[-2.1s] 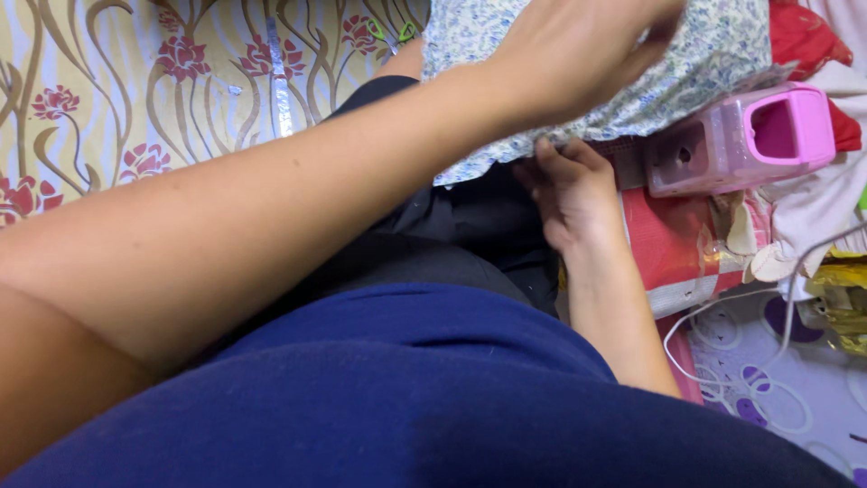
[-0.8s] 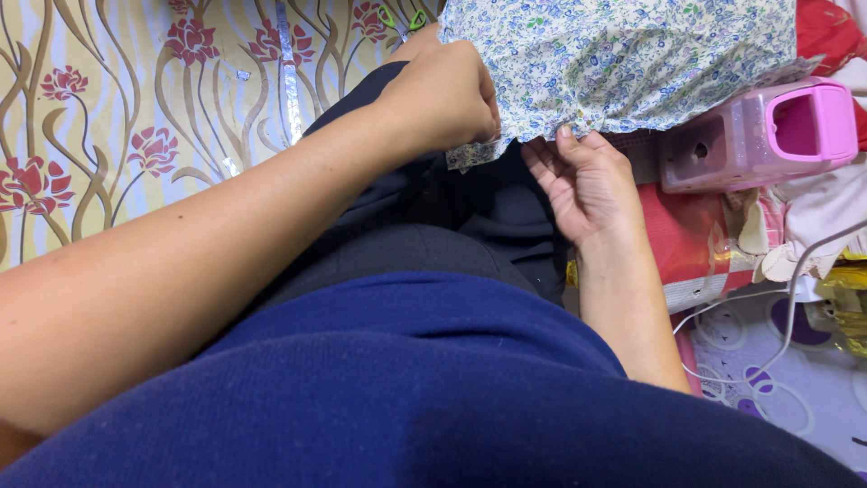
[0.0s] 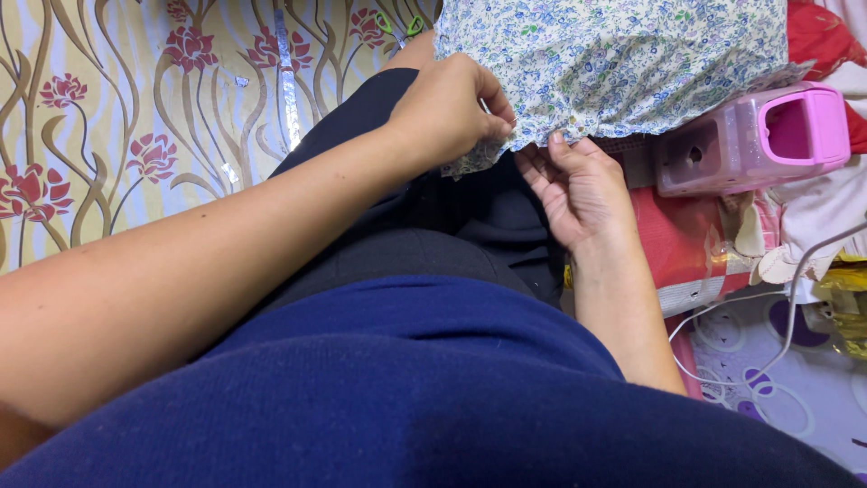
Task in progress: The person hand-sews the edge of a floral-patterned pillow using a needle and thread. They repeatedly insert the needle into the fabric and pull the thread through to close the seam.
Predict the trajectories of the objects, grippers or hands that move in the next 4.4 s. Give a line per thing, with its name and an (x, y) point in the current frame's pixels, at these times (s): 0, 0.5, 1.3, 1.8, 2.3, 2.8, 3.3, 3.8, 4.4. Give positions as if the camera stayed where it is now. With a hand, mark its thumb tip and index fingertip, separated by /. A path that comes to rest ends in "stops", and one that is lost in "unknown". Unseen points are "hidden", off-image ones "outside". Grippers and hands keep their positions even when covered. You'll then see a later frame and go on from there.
sewing needle with thread: (515, 131) (496, 145) (554, 94) (533, 113) (512, 132) (520, 135) (521, 139) (528, 136) (564, 129)
left hand: (507, 133)/(509, 121) (477, 141)/(488, 145) (546, 103)/(554, 88) outside/(567, 10) (504, 120)/(504, 114) (509, 131)/(511, 127) (515, 131)/(514, 128) (520, 126)/(529, 118) (556, 118)/(558, 112)
right hand: (554, 134)/(544, 122) (554, 134)/(548, 123) (551, 137)/(541, 125) (557, 136)/(550, 125) (553, 133)/(548, 137) (554, 134)/(550, 139) (550, 137)/(547, 141) (555, 139)/(552, 141) (549, 130)/(546, 132)

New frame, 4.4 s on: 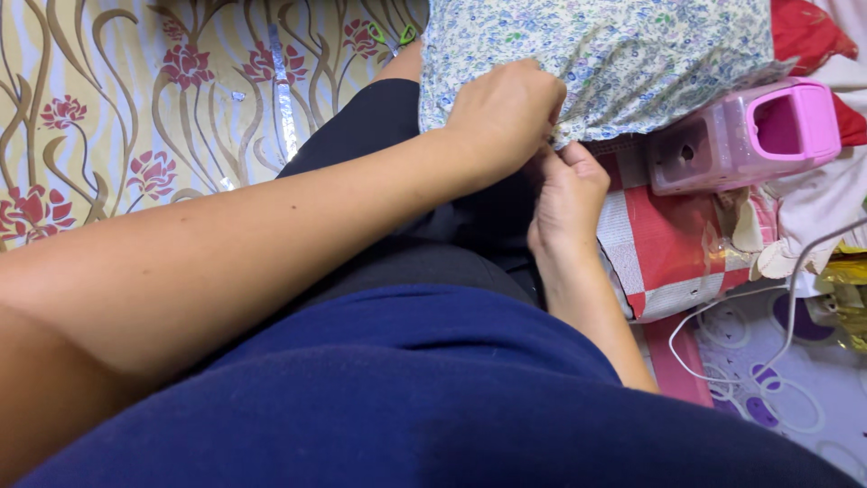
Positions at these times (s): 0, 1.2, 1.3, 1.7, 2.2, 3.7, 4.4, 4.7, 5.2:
blue floral pillow: (596, 61) (594, 71) (597, 71) (599, 54) (612, 30) (590, 38) (579, 34) (578, 34) (587, 31)
sewing needle with thread: (554, 131) (499, 144) (501, 144) (518, 146) hidden hidden (552, 143) (553, 141) (552, 150)
left hand: (546, 122)/(548, 115) (487, 142)/(490, 138) (485, 142)/(490, 138) (508, 141)/(513, 136) (542, 129)/(548, 111) (592, 94)/(589, 97) (534, 149)/(560, 110) (534, 152)/(560, 115) (533, 133)/(550, 121)
right hand: (540, 133)/(537, 135) (547, 144)/(545, 147) (547, 143)/(544, 147) (537, 149)/(534, 150) (542, 140)/(539, 132) (564, 145)/(559, 178) (551, 156)/(560, 178) (551, 157)/(556, 178) (578, 114)/(599, 143)

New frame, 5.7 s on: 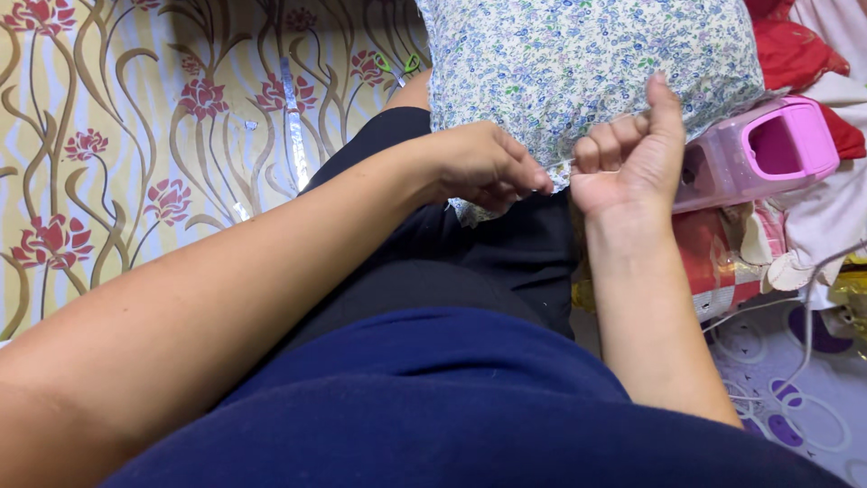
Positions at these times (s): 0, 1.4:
blue floral pillow: (589, 73) (566, 88)
sewing needle with thread: (558, 183) (464, 44)
left hand: (544, 177)/(541, 189) (457, 53)/(459, 69)
right hand: (663, 74)/(652, 148) (786, 88)/(715, 89)

